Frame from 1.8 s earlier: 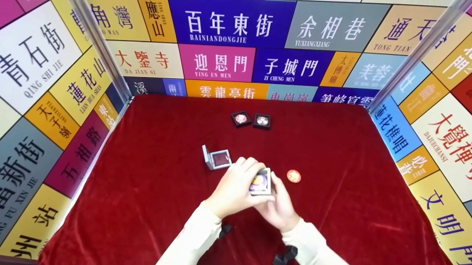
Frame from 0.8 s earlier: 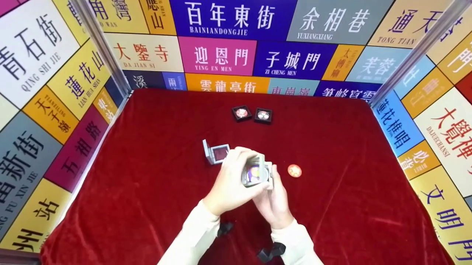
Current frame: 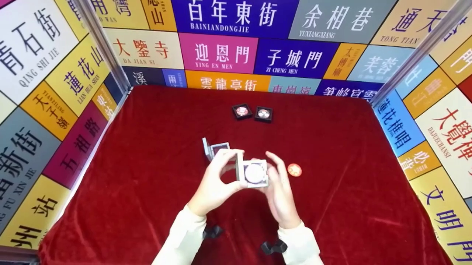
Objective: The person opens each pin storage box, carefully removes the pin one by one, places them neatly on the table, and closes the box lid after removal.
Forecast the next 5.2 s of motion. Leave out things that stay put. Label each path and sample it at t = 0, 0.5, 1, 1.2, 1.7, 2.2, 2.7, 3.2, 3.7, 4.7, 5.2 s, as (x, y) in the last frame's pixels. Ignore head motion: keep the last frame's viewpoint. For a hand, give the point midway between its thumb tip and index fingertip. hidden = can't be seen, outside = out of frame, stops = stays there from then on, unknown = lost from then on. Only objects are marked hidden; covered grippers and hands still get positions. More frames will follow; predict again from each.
white hinged pin box: (252, 173) (249, 173) (243, 176) (241, 175) (228, 181) (227, 182) (227, 182) (227, 183) (224, 178) stops
purple round pin: (254, 173) (252, 173) (255, 168) (264, 164) (272, 159) (271, 175) (281, 185) stops
left hand: (251, 164) (249, 164) (246, 166) (238, 168) (228, 171) (226, 173) (227, 173) (225, 173) (206, 182) (205, 187) (205, 187)
right hand: (268, 159) (254, 169) (256, 164) (265, 159) (275, 154) (273, 172) (285, 181) (287, 184) (285, 184) (270, 131) (268, 117)

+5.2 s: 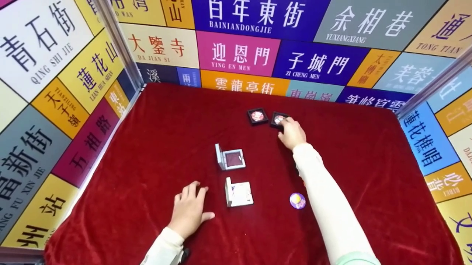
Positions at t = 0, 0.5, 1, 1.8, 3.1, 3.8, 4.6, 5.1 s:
black hinged pin box: (280, 120) (280, 122) (284, 122) (290, 159) (263, 192) (266, 193) (265, 206) (268, 210)
white and dark patterned round pin: (280, 119) (280, 122) (285, 121) (290, 159) (263, 192) (266, 193) (264, 207) (267, 211)
left hand: (216, 197) (215, 197) (215, 198) (215, 197) (262, 185) (267, 184) (280, 199) (282, 202)
right hand: (285, 124) (287, 125) (294, 123) (300, 165) (277, 197) (274, 174) (270, 186) (273, 191)

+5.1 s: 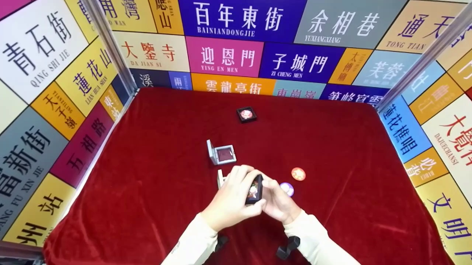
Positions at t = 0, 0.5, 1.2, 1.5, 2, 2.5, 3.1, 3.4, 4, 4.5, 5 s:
white and dark patterned round pin: (253, 191) (255, 195) (254, 195) (250, 189) (249, 187) (258, 184) (255, 184) (257, 186) (276, 163) (296, 153) (296, 156)
left hand: (268, 186) (273, 191) (272, 191) (269, 187) (269, 182) (256, 171) (253, 174) (255, 175) (256, 180) (252, 178) (252, 177)
right hand: (259, 176) (261, 179) (261, 179) (258, 179) (261, 178) (267, 174) (263, 172) (257, 182) (274, 159) (297, 148) (298, 152)

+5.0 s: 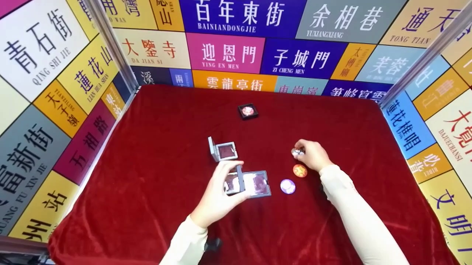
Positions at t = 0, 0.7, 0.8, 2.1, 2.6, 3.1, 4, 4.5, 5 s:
black hinged pin box: (254, 183) (256, 156) (257, 149) stops
black hinged pin box: (248, 111) (248, 111) (248, 111) (248, 111) (251, 110) (254, 112) (255, 113) (253, 155) (262, 182)
red and white round pin: (248, 111) (248, 111) (248, 111) (248, 111) (251, 110) hidden hidden (253, 154) (262, 182)
left hand: (253, 174) (254, 145) (255, 140) (258, 127) (253, 108) (259, 108) (259, 114) (261, 153) (274, 175)
right hand: (300, 148) (299, 150) (299, 150) (300, 150) (300, 151) (299, 151) (299, 151) (294, 141) (267, 173)

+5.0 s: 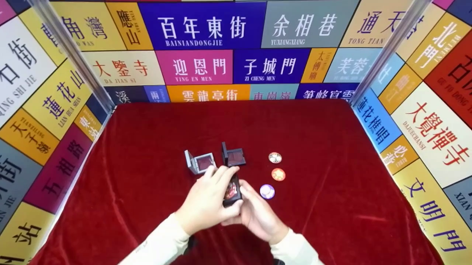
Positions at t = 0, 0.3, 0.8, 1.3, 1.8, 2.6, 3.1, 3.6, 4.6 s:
black hinged pin box: (231, 191) (233, 193) (234, 202) (235, 202) (232, 196) (238, 191) (237, 193) (236, 193) (240, 187)
red and white round pin: (231, 191) (232, 194) (233, 202) (233, 203) (230, 197) (241, 191) (241, 192) (250, 187) (286, 179)
left hand: (245, 182) (247, 188) (252, 200) (252, 200) (247, 190) (234, 183) (237, 185) (239, 184) (239, 177)
right hand: (238, 180) (241, 184) (244, 189) (243, 189) (241, 185) (252, 181) (241, 188) (250, 181) (290, 170)

